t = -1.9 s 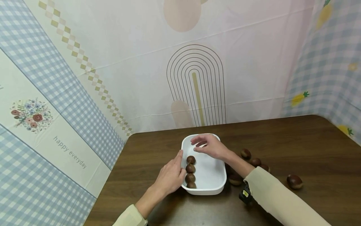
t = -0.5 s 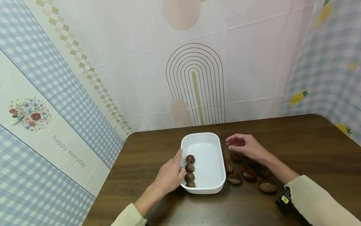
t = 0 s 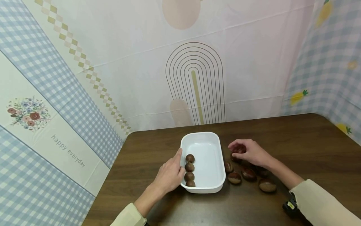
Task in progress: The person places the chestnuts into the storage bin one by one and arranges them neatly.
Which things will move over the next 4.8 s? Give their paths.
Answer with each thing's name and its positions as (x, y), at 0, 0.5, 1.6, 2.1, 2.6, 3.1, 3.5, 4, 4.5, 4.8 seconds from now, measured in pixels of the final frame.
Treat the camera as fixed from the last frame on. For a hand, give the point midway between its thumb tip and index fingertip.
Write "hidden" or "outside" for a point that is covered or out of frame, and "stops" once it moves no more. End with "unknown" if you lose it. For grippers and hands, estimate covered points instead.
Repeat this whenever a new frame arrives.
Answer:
brown chestnut: (236, 157) (235, 157) (233, 146) (227, 138) (217, 138) (209, 139) (202, 141) (196, 142) (192, 147) (192, 150)
right hand: (232, 152) (233, 156) (232, 146) (226, 139) (217, 139) (210, 139) (202, 141) (196, 142) (191, 147) (192, 150)

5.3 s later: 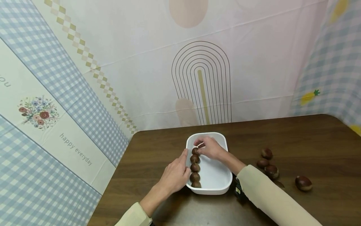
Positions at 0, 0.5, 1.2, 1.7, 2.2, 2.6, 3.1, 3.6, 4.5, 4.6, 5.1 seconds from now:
brown chestnut: (263, 163) (263, 163) (263, 163) (263, 163) (263, 163) (263, 163) (263, 163) (263, 163) (263, 163) (263, 163) (259, 157)
right hand: (197, 148) (198, 138) (214, 130) (226, 133) (236, 140) (246, 147) (254, 153) (259, 158) (261, 162) (260, 162) (257, 155)

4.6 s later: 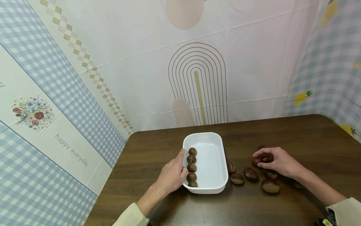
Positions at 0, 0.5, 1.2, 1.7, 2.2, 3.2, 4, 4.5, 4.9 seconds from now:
brown chestnut: (257, 161) (253, 155) (240, 142) (222, 138) (207, 140) (196, 138) (195, 144) (196, 146) (198, 146)
right hand: (256, 161) (253, 154) (240, 142) (221, 138) (207, 139) (196, 138) (196, 142) (198, 143) (199, 140)

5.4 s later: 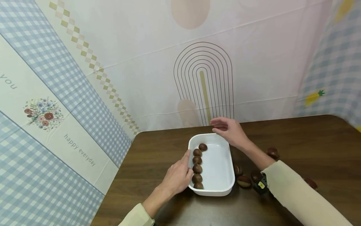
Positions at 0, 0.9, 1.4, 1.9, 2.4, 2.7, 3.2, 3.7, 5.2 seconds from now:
brown chestnut: (272, 153) (272, 153) (272, 153) (272, 153) (272, 152) (272, 153) (270, 151) (258, 143) (214, 142)
right hand: (213, 126) (253, 126) (267, 137) (270, 146) (270, 151) (270, 152) (268, 150) (257, 143) (213, 142)

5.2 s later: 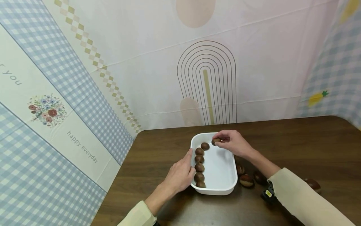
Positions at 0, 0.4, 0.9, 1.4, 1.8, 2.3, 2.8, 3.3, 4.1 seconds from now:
brown chestnut: (217, 142) (213, 143) (210, 145) (208, 152) stops
right hand: (215, 142) (212, 143) (208, 145) (207, 151) (207, 149) (207, 148) (209, 142) (219, 135) (240, 143)

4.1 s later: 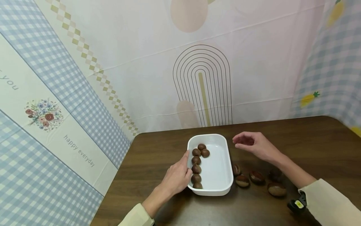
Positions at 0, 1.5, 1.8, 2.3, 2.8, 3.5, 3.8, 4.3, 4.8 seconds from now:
brown chestnut with tan base: (276, 176) (276, 176) (276, 176) (277, 176) (278, 174) (271, 165) (261, 160) (237, 153) (220, 151)
right hand: (235, 143) (268, 167) (273, 172) (275, 175) (274, 175) (266, 165) (256, 160) (234, 153) (218, 152)

